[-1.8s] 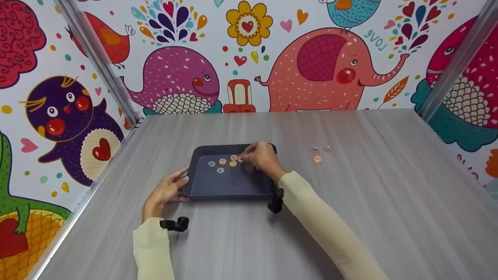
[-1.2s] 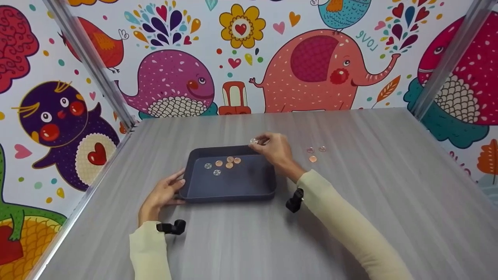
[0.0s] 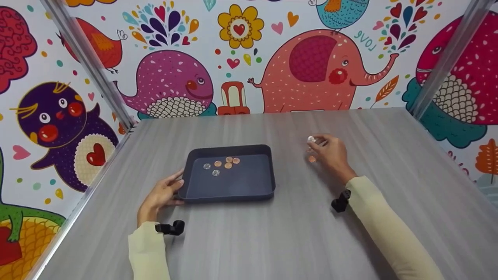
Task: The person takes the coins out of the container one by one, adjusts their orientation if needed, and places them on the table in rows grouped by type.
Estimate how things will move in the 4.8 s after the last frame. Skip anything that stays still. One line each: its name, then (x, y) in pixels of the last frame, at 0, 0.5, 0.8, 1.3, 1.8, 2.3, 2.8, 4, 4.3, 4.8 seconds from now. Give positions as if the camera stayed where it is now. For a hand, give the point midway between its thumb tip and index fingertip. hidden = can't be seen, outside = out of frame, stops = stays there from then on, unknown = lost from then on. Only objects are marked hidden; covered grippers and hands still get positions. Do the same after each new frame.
silver coin: (310, 139) (330, 143) (333, 147) (332, 148) (332, 147) hidden hidden (332, 148) stops
right hand: (309, 144) (329, 146) (332, 150) (331, 152) (331, 152) (327, 145) (298, 140) (245, 154) (240, 156) (235, 162)

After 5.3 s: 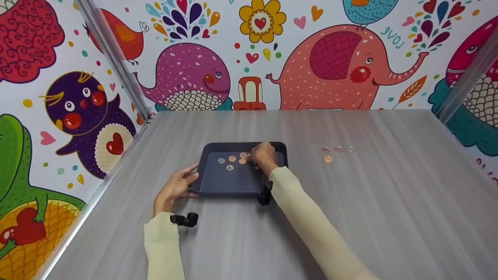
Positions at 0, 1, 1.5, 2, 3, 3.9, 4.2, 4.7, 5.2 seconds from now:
copper coin: (249, 158) (249, 158) (249, 159) (249, 160) (258, 143) (297, 143) (315, 140) (337, 144) (341, 156)
right hand: (249, 160) (249, 161) (247, 163) (248, 164) (255, 149) (294, 147) (312, 145) (335, 149) (339, 158)

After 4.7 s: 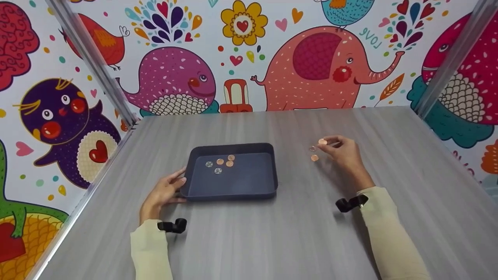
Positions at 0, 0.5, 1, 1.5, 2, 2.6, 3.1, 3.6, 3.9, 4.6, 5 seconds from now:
copper coin: (322, 142) (326, 154) (326, 156) (325, 157) (326, 157) hidden hidden (326, 157) stops
right hand: (320, 147) (325, 157) (325, 160) (325, 161) (325, 160) (312, 153) (295, 150) (275, 147) (262, 147) (244, 156) (235, 161)

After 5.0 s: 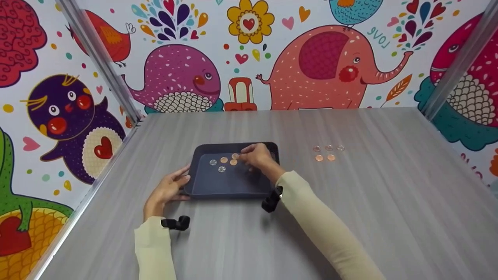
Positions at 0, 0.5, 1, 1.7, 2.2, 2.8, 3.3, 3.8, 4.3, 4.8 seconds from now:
right hand: (239, 159) (232, 164) (231, 165) (228, 168) (230, 170) (231, 172) stops

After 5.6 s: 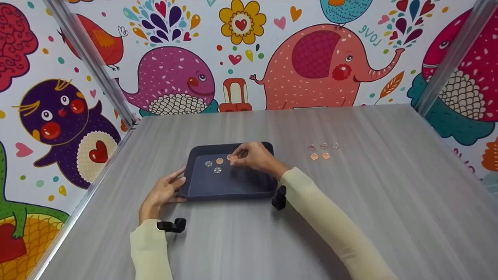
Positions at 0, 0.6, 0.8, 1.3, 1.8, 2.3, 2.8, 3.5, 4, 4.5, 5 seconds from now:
copper coin: (233, 159) (256, 152) (272, 149) (304, 138) (336, 136) (338, 152) stops
right hand: (232, 165) (254, 157) (268, 155) (301, 143) (333, 140) (335, 154) (335, 158) (334, 155) (317, 146) (290, 151) (266, 150)

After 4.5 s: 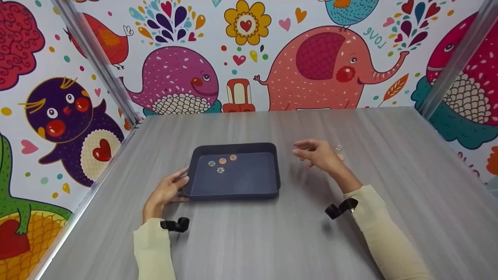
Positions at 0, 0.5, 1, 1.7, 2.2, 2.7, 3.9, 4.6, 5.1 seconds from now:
right hand: (293, 152) (269, 150) (249, 154) (235, 157) (232, 160) (233, 161) (233, 163) (228, 162) (232, 156)

